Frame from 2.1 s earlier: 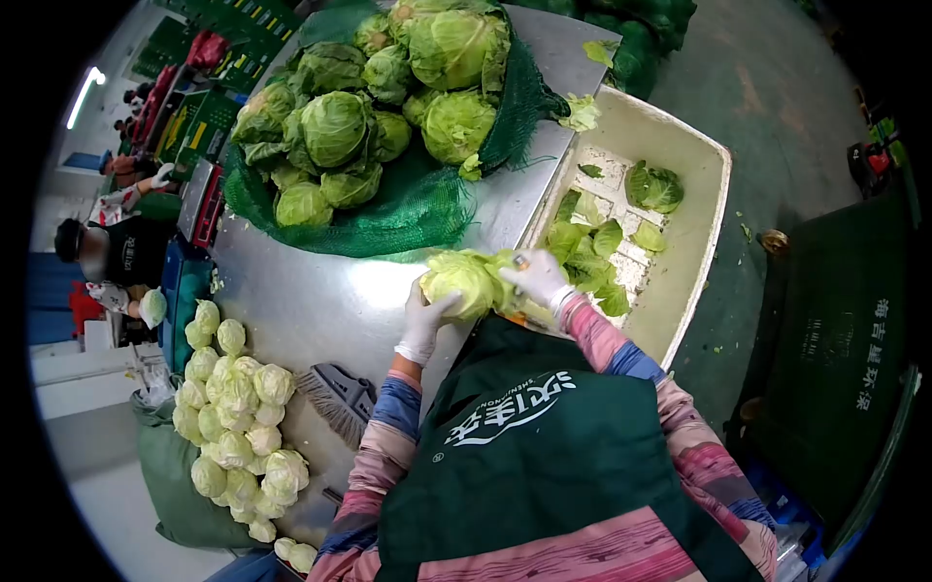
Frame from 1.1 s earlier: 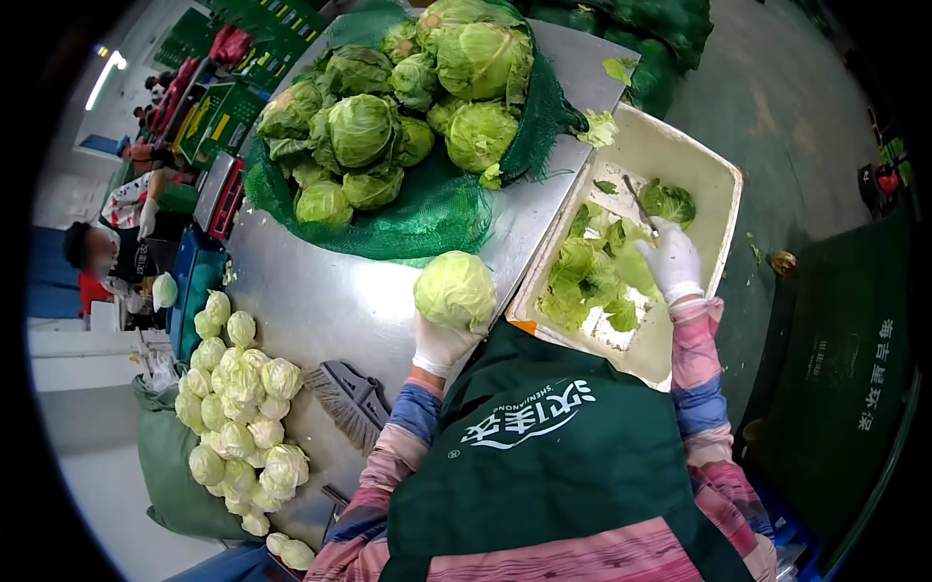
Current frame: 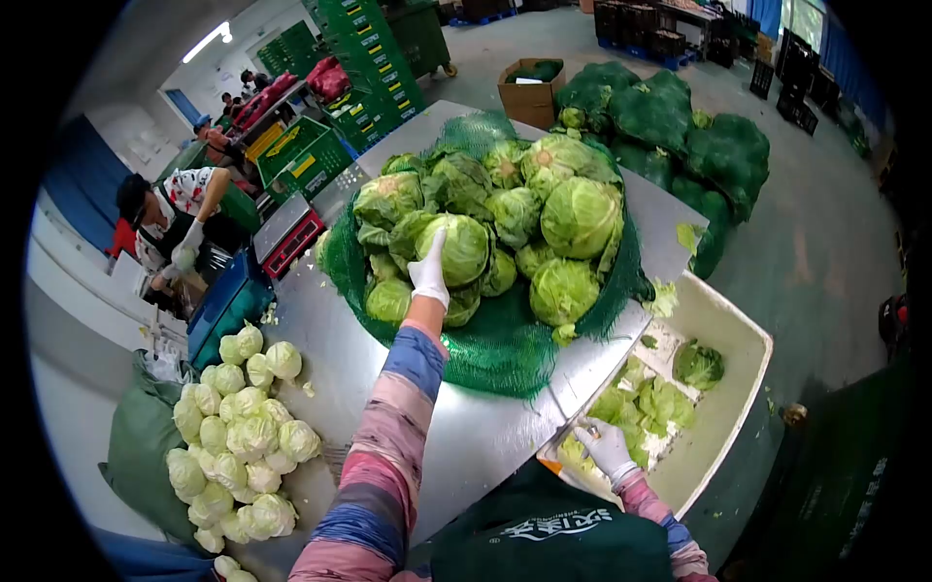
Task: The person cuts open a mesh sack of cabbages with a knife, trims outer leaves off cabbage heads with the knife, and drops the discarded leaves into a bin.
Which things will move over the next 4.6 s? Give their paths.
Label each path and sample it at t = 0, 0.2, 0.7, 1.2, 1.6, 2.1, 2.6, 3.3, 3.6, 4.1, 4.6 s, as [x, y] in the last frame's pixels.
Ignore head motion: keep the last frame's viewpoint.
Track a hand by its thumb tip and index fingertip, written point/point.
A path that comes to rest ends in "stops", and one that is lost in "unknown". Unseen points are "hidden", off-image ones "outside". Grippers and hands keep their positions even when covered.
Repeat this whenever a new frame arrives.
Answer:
small knife: [577, 423] [565, 405] [590, 388] [578, 418] [576, 413] [586, 413] [675, 395] [597, 374] [596, 383] [592, 400] hidden
large leafy cabbage: [454, 249] [454, 251] [532, 400] [541, 421] [542, 421] [543, 427] [547, 413] [552, 425] [541, 407] stops
large dark green cabbage leaf: hidden hidden hidden hidden hidden [542, 378] [641, 382] [696, 394] stops
left hand: [443, 233]/[427, 252] [447, 231]/[428, 242] [522, 393]/[512, 374] [547, 419]/[525, 399] [550, 423]/[524, 399] [543, 439]/[526, 401] [550, 419]/[520, 401] [549, 441]/[531, 391] [538, 422]/[528, 410] [540, 407]/[522, 397] [538, 414]/[522, 398]
right hand: [576, 431]/[580, 422] [574, 421]/[577, 414] [594, 413]/[601, 405] [586, 441]/[593, 429] [589, 428]/[590, 422] [581, 438]/[585, 401] [659, 412]/[679, 390] [604, 385]/[612, 383] [616, 408]/[624, 393] [581, 402]/[591, 399] [608, 405]/[609, 406]

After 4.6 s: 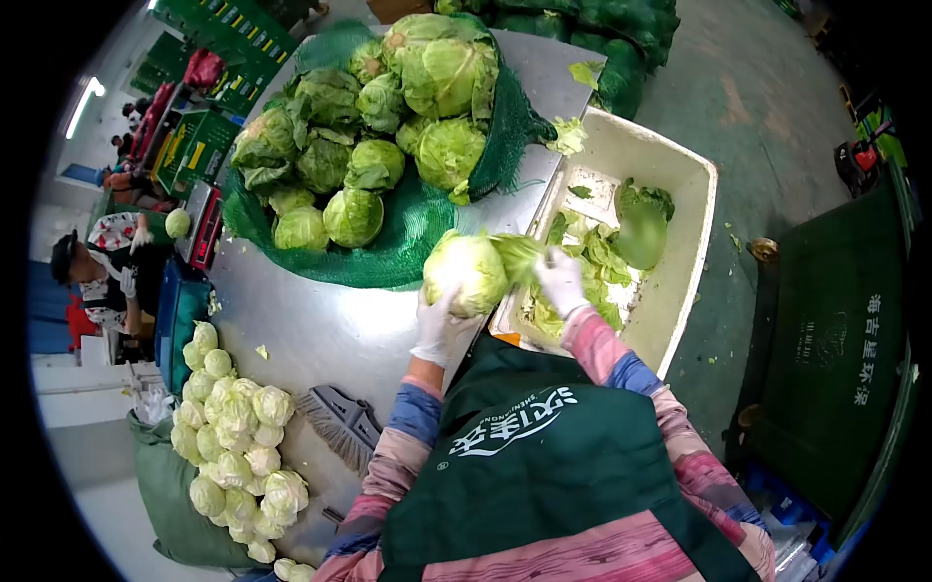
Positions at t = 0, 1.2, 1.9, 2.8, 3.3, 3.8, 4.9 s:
small knife: hidden [514, 222] [476, 251] [485, 242] [490, 237] [490, 235] [561, 226]
large leafy cabbage: [465, 275] [473, 268] [470, 267] [470, 286] [461, 282] [462, 282] [456, 301]
left hand: [456, 283]/[441, 274] [478, 272]/[437, 266] [481, 270]/[442, 262] [471, 306]/[441, 285] [453, 300]/[435, 284] [450, 302]/[429, 282] [443, 296]/[432, 291]
right hand: [536, 255]/[540, 257] [521, 250]/[527, 216] [490, 269]/[499, 227] [563, 224]/[569, 220] [484, 274]/[491, 249] [480, 262]/[501, 234] [553, 245]/[564, 236]

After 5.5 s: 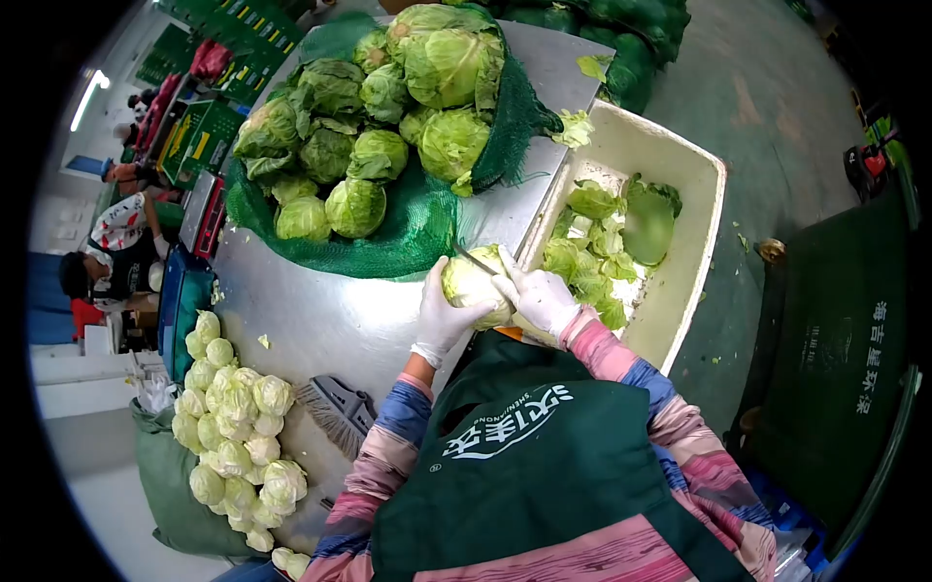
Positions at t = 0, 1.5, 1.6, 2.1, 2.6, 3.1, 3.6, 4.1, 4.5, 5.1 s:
small knife: [479, 262] [531, 247] [486, 260] [495, 242] [538, 253] [475, 260] [465, 279] [488, 265] [505, 256] [526, 244]
large leafy cabbage: [479, 287] [464, 288] [462, 290] [472, 296] [444, 312] [447, 313] [473, 290] [482, 296] [449, 306] [427, 304]
left hand: [491, 304]/[447, 263] [454, 313]/[405, 290] [458, 304]/[429, 295] [487, 316]/[438, 273] [436, 348]/[422, 298] [455, 341]/[422, 295] [499, 315]/[453, 266] [495, 329]/[450, 276] [458, 329]/[422, 296] [404, 319]/[416, 301]
right hand: [496, 283]/[504, 249] [520, 262]/[533, 243] [482, 283]/[495, 254] [480, 280]/[507, 250] [539, 264]/[544, 268] [481, 280]/[480, 273] [479, 295]/[482, 253] [517, 251]/[517, 240] [500, 275]/[518, 233] [520, 273]/[539, 246]

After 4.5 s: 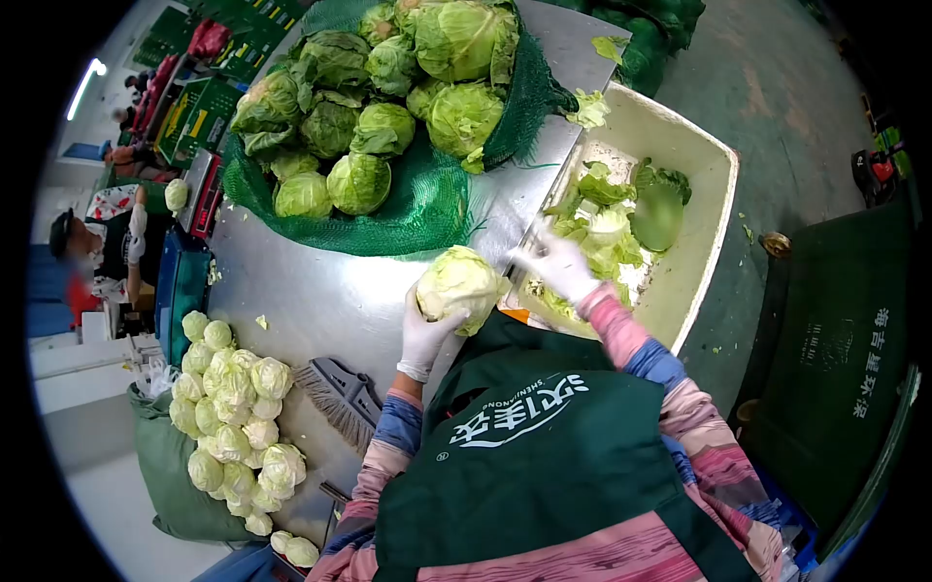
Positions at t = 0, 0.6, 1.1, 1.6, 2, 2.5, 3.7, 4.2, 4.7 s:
small knife: [516, 237] [537, 225] [549, 217] [500, 218] [487, 229] hidden [574, 218] [506, 232] [567, 266]
large leafy cabbage: [457, 288] [433, 284] [438, 275] [485, 252] [495, 244] [470, 262] [450, 284] [442, 277] [227, 334]
left hand: [467, 312]/[429, 276] [409, 301]/[421, 282] [402, 290]/[435, 272] [499, 288]/[447, 228] [512, 273]/[467, 216] [483, 291]/[436, 245] [404, 294]/[445, 281] [408, 287]/[463, 274] [279, 252]/[306, 238]
right hand: [512, 257]/[531, 214] [531, 255]/[550, 228] [546, 251]/[559, 238] [510, 246]/[517, 222] [504, 251]/[520, 214] [535, 235]/[562, 207] [571, 246]/[584, 223] [526, 247]/[528, 245] [559, 289]/[567, 275]

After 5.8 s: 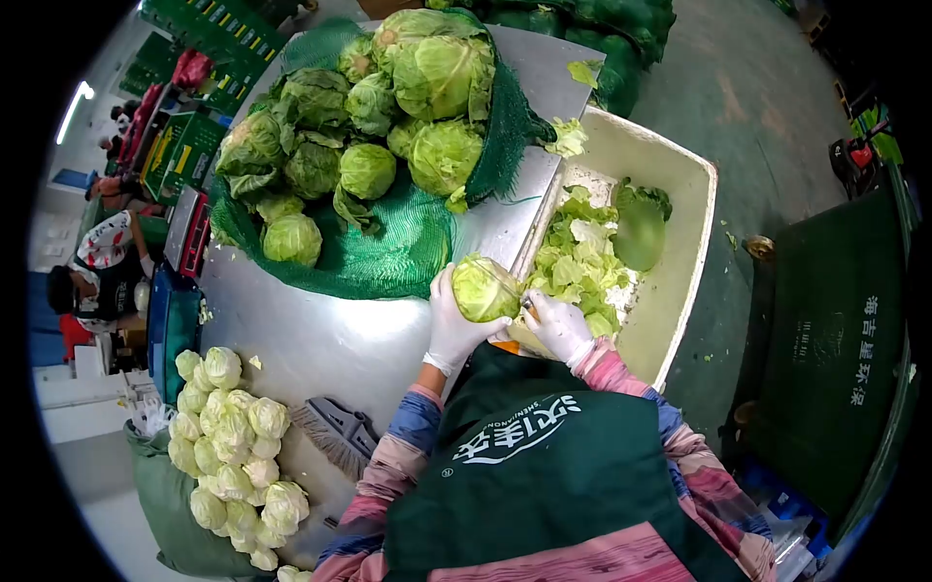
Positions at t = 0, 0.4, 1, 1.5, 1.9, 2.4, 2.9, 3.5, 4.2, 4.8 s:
small knife: [517, 292] [505, 283] [480, 281] [549, 258] [510, 286] [514, 287] [484, 306] [468, 299] [477, 292] [458, 306]
small green cabbage: [484, 288] [483, 289] [454, 328] [458, 328] [492, 300] [492, 298] [452, 326] [458, 325] [452, 332] [460, 336]
left hand: [503, 321]/[450, 264] [503, 320]/[451, 265] [460, 343]/[429, 319] [458, 328]/[428, 318] [511, 332]/[457, 274] [512, 326]/[458, 272] [446, 319]/[429, 310] [467, 323]/[434, 315] [447, 341]/[425, 324] [459, 339]/[433, 311]
right hand: [526, 312]/[528, 299] [528, 307]/[531, 296] [493, 315]/[494, 282] [540, 279]/[548, 284] [531, 314]/[538, 302] [533, 308]/[538, 303] [487, 321]/[487, 303] [471, 311]/[478, 282] [456, 309]/[469, 288] [475, 320]/[475, 278]

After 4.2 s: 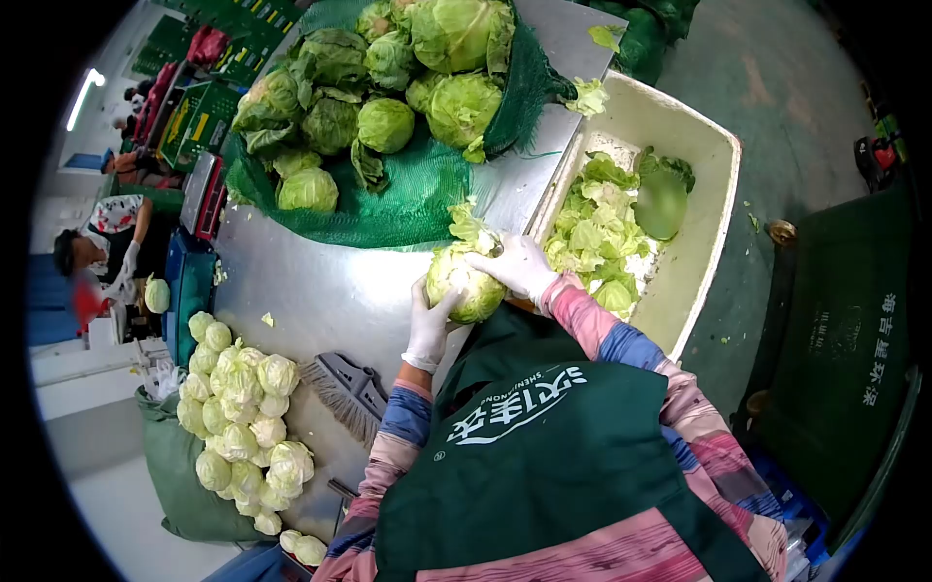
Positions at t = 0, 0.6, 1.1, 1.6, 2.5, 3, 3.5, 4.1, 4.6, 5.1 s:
small knife: [492, 242] [472, 252] [514, 212] [498, 240] [457, 255] [465, 233] [512, 218] [533, 215] [478, 223] [504, 249]
left hand: [459, 290]/[438, 274] [472, 289]/[447, 260] [483, 302]/[459, 265] [447, 289]/[438, 268] [486, 280]/[449, 247] [484, 276]/[446, 246] [472, 312]/[434, 267] [466, 285]/[414, 265] [467, 301]/[430, 257] [468, 293]/[423, 269]
right hand: [470, 257]/[485, 238] [489, 267]/[491, 225] [513, 216]/[525, 211] [492, 258]/[502, 236] [482, 264]/[483, 226] [485, 239]/[486, 224] [499, 222]/[512, 218] [532, 218]/[555, 202] [474, 236]/[495, 229] [501, 257]/[511, 244]

